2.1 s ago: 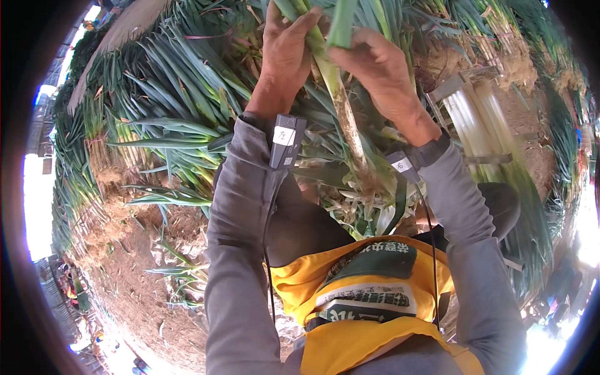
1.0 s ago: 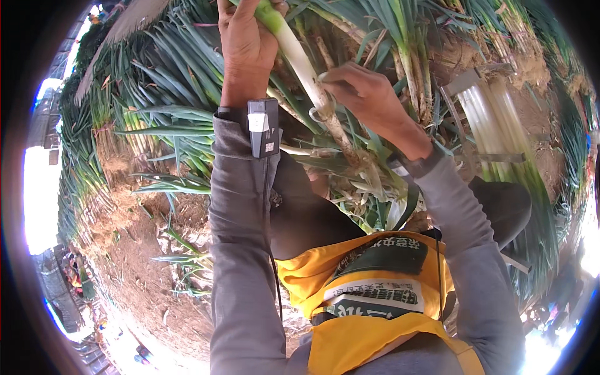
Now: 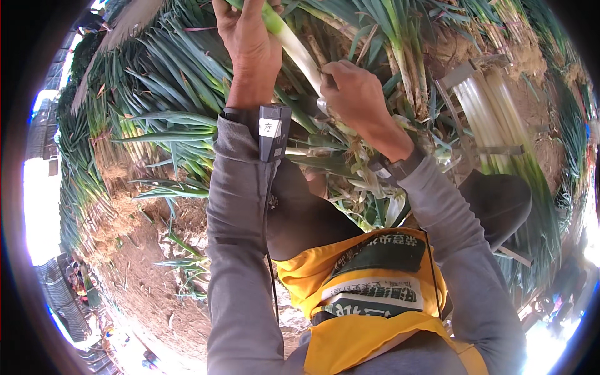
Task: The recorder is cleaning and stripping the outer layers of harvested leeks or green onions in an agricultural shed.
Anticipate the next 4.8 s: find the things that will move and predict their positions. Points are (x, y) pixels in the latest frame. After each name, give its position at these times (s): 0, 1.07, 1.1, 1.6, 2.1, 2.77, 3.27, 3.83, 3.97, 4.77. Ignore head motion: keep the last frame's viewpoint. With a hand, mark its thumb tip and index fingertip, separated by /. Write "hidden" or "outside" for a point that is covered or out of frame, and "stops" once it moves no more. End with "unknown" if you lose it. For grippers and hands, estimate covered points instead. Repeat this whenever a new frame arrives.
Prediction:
long leek with white stalk: (295, 49) (294, 63) (291, 63) (282, 60) (277, 66) (275, 66) (264, 61) (270, 57) (264, 65) (307, 40)
thin pale strip of leek skin: (326, 105) (351, 104) (357, 109) hidden hidden hidden hidden hidden hidden hidden
thin pale strip of leek skin: hidden hidden hidden (338, 108) (330, 117) (368, 142) (379, 123) hidden hidden hidden
left hand: outside outside outside (189, 1)/outside (189, 6)/(203, 3) (200, 11)/(202, 14) (159, 33)/(159, 37) (201, 46)/(199, 43) (202, 54)/(198, 54) (229, 24)/(234, 22)
right hand: (325, 80)/(325, 72) (367, 113)/(370, 113) (377, 119)/(380, 117) (338, 108)/(341, 93) (324, 116)/(331, 109) (378, 161)/(384, 153) (384, 140)/(388, 122) (364, 86)/(352, 86) (390, 119)/(380, 123) (366, 71)/(355, 65)

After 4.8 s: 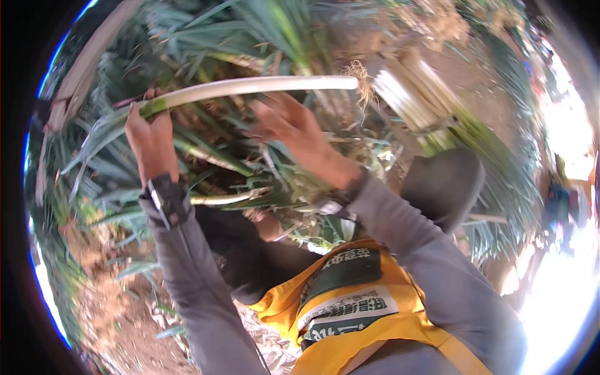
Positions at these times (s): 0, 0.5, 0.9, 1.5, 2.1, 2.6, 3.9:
long leek with white stalk: (216, 90) (471, 29) (464, 89) (441, 100) hidden hidden hidden
leek with long drooping leaf: (208, 156) (208, 156) (208, 156) (208, 156) (208, 156) (204, 147) (239, 83)
left hand: (144, 97)/(148, 93) (259, 55)/(271, 55) (269, 65)/(278, 65) (271, 74)/(281, 74) (139, 100)/(149, 93) (106, 125)/(112, 114) (187, 46)/(210, 39)
right hand: (263, 110)/(257, 105) (499, 15)/(495, 16) (490, 114)/(492, 110) (448, 127)/(450, 124) (318, 85)/(314, 83) (236, 165)/(239, 152) (307, 117)/(282, 135)

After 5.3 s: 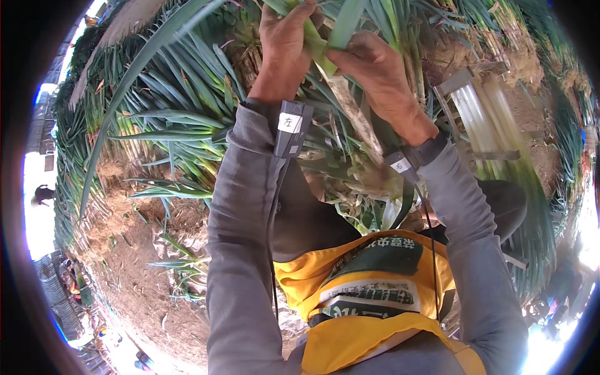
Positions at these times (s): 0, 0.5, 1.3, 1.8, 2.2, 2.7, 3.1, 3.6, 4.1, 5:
leek with long drooping leaf: (328, 70) (289, 62) (294, 40) (294, 62) (280, 56) (283, 41) (278, 49) (258, 51) (284, 46) (277, 43)
green outer leek leaf: (345, 26) (426, 77) hidden hidden hidden hidden hidden hidden hidden hidden
papery brownish leek skin: hidden hidden hidden hidden hidden hidden hidden (328, 110) (338, 117) (343, 122)
left hand: outside (266, 1)/outside (293, 15)/(290, 14) (315, 26)/(307, 14) (301, 18)/(308, 18) (303, 11)/(307, 11) (257, 9)/(255, 5) (195, 14)/(196, 12) (211, 2)/outside (235, 5)/(244, 1)
right hand: (334, 58)/(335, 52) (381, 126)/(383, 107) (325, 82)/(326, 66) (342, 72)/(342, 67) (332, 75)/(336, 68) (331, 82)/(330, 74) (342, 110)/(347, 106) (372, 158)/(377, 153) (331, 90)/(330, 85) (338, 100)/(331, 92)

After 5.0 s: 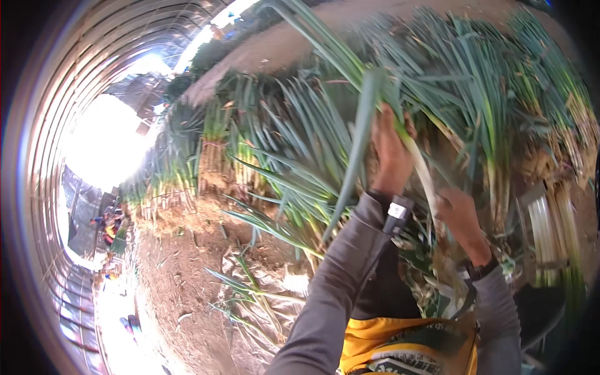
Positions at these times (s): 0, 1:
leek with long drooping leaf: (417, 159) (403, 155)
papery brownish leek skin: (439, 220) (448, 212)
left hand: (382, 106)/(386, 102) (360, 93)/(380, 85)
right hand: (440, 202)/(436, 195) (464, 207)/(457, 205)

